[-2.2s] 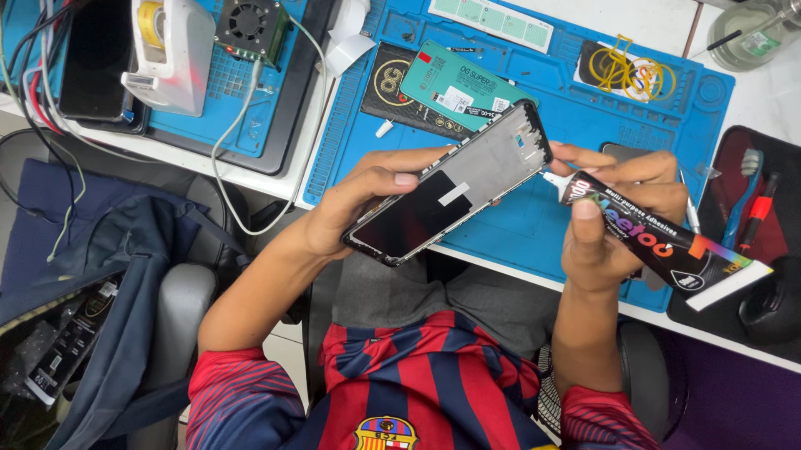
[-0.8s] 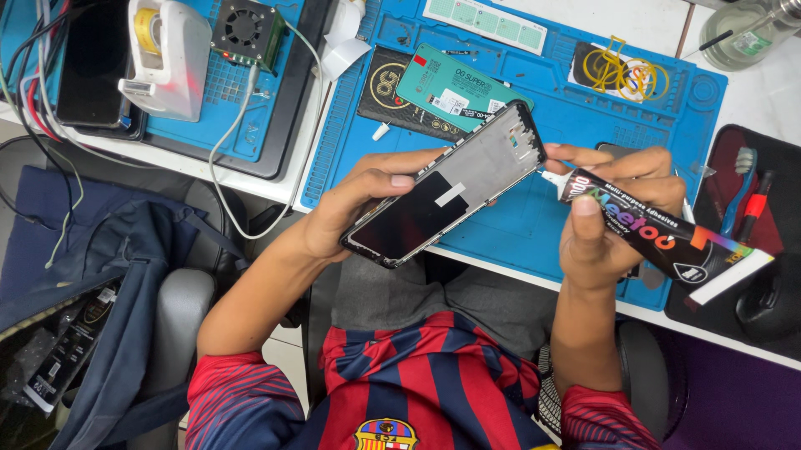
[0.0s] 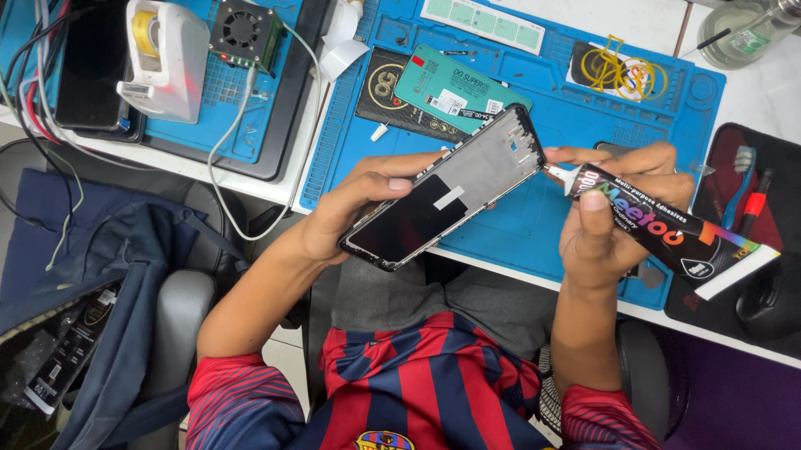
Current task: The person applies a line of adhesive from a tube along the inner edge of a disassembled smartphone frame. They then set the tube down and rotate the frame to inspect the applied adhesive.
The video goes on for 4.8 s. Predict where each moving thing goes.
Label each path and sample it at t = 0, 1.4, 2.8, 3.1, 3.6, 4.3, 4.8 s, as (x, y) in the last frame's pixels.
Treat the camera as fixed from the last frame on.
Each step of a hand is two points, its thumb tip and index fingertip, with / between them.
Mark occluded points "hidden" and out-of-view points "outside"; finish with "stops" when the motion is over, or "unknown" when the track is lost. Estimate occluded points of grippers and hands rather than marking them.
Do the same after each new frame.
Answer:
disassembled smartphone frame: (444, 188) (444, 190) (420, 117) (438, 151) (432, 176) (419, 188) (394, 190)
black adhesive tube: (666, 229) (673, 226) (671, 217) (474, 246) (425, 199) (406, 205) (371, 210)
left hand: (398, 184)/(462, 166) (397, 183)/(464, 167) (348, 105)/(425, 95) (381, 120)/(444, 143) (385, 128)/(446, 156) (368, 144)/(423, 145) (338, 152)/(385, 175)
right hand: (596, 189)/(623, 180) (602, 188)/(629, 178) (685, 245)/(677, 201) (413, 273)/(416, 215) (362, 232)/(361, 189) (357, 236)/(336, 191) (330, 238)/(307, 204)

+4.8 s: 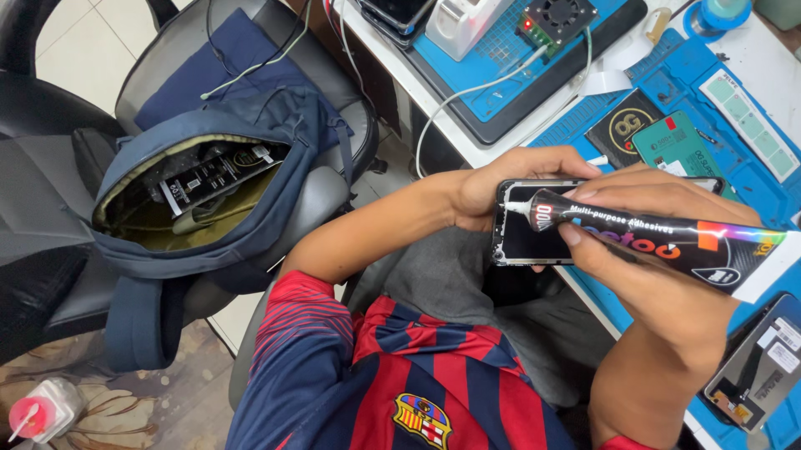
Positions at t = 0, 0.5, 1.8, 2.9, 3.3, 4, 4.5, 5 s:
disassembled smartphone frame: (601, 222) (606, 227) (623, 245) (632, 253) (634, 251) (632, 255) stops
black adhesive tube: (657, 240) (661, 258) (689, 272) (698, 280) stops
left hand: (572, 159)/(599, 204) (580, 164)/(613, 193) (612, 177)/(634, 216) (634, 188)/(641, 237) (633, 188)/(642, 240) (631, 191)/(642, 239) (632, 195)/(638, 246) (629, 196)/(635, 245)
right hand: (566, 235)/(590, 198) (567, 248)/(591, 214) (596, 270)/(625, 234) (606, 269)/(638, 235) (604, 256)/(646, 226) (606, 260)/(645, 230) (607, 255)/(647, 229) (607, 253)/(649, 227)

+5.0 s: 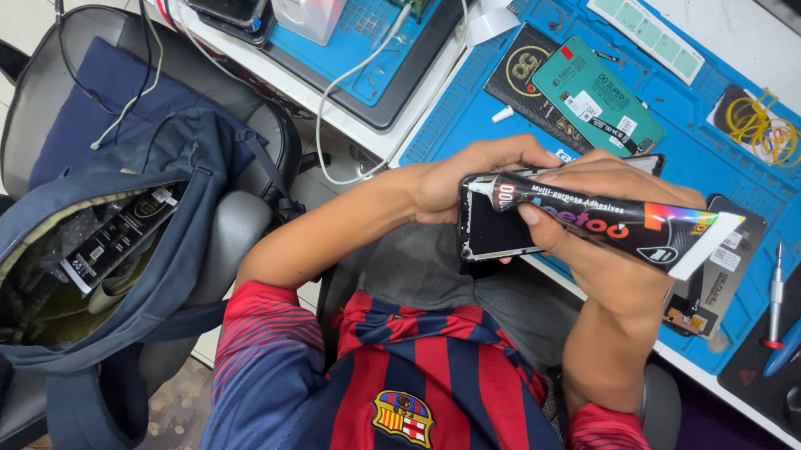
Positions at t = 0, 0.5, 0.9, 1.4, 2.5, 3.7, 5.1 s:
disassembled smartphone frame: (559, 207) (559, 203) (563, 201) (566, 193) (579, 215) (604, 243) (601, 246)
black adhesive tube: (605, 219) (603, 230) (599, 244) (595, 273) (608, 284) (635, 312) (647, 316)
left hand: (542, 148)/(560, 194) (530, 146)/(561, 178) (524, 151)/(561, 169) (536, 143)/(590, 161) (559, 165)/(592, 198) (586, 201)/(620, 233) (581, 204)/(615, 231)
right hand: (522, 215)/(551, 180) (517, 210)/(555, 182) (519, 219)/(558, 193) (520, 236)/(559, 220) (536, 240)/(575, 231) (587, 261)/(617, 265) (603, 261)/(634, 271)

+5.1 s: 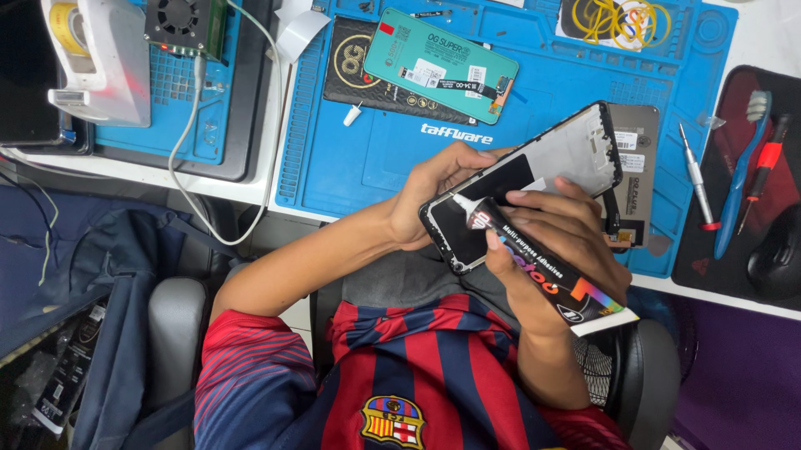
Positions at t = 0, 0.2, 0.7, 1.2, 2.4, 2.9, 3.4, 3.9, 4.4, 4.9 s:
black adhesive tube: (546, 265) (540, 268) (550, 263) (544, 264) (548, 261) (558, 255) (558, 258) (564, 257) stops
left hand: (481, 155)/(533, 163) (481, 152)/(530, 167) (483, 153)/(533, 170) (481, 155)/(529, 167) (477, 155)/(526, 166) (480, 155)/(528, 171) (478, 158)/(528, 172) (477, 159)/(530, 172) (475, 161)/(527, 180) (469, 164)/(524, 182)
right hand: (484, 225)/(519, 223) (483, 229)/(510, 226) (488, 223)/(522, 220) (491, 225)/(519, 222) (495, 219)/(525, 219) (500, 215)/(531, 217) (501, 216)/(534, 216) (511, 218)/(538, 217) stops

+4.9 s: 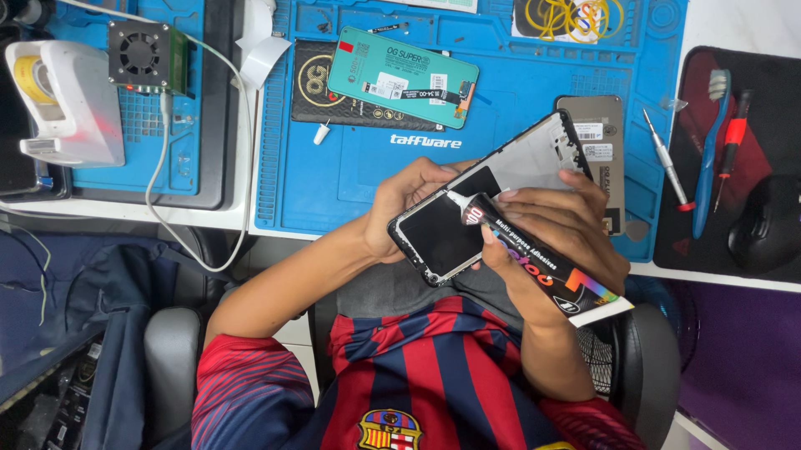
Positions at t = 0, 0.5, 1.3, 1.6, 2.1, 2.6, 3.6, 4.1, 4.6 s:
disassembled smartphone frame: (489, 196) (488, 199) (486, 199) (487, 200) (487, 201) (487, 201) (472, 205) stops
black adhesive tube: (539, 257) (547, 255) (545, 254) (551, 254) (554, 254) (560, 251) (558, 247) (554, 251) (568, 248)
left hand: (442, 167)/(500, 180) (442, 170)/(497, 188) (442, 171)/(497, 187) (443, 169)/(495, 197) (443, 169)/(496, 195) (440, 172)/(496, 188) (430, 176)/(489, 188) (430, 178)/(491, 180) (434, 178)/(494, 188)
right hand: (483, 216)/(509, 216) (488, 214)/(517, 214) (490, 216)/(518, 215) (495, 213)/(524, 213) (498, 211)/(525, 213) (498, 208)/(530, 211) (498, 208)/(527, 208) (493, 214)/(523, 212) (504, 206)/(535, 205)

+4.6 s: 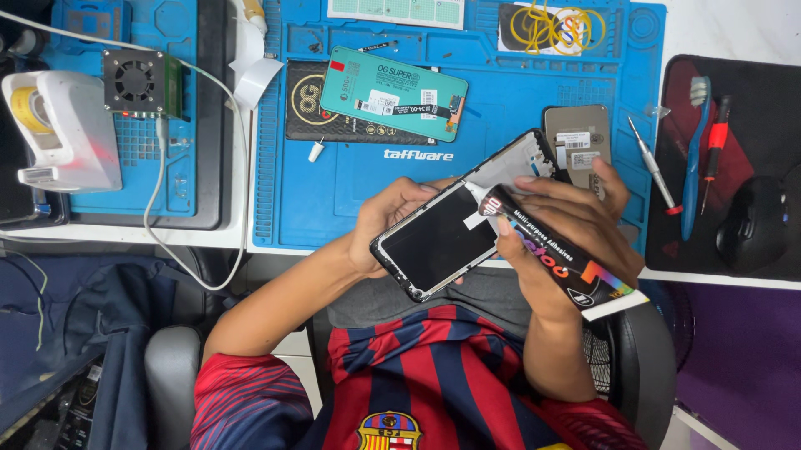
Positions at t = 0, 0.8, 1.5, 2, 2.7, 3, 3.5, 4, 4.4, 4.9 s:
black adhesive tube: (556, 250) (554, 255) (560, 250) (568, 246) (573, 245) (576, 245) (574, 245) (583, 244) (584, 243) (591, 244)
right hand: (493, 211)/(523, 210) (493, 215)/(522, 217) (500, 209)/(527, 210) (506, 201)/(536, 202) (512, 204)/(541, 205) (514, 203)/(546, 207) (513, 205)/(544, 204) (523, 201)/(553, 202) (523, 203)/(556, 199) (529, 198)/(558, 197)

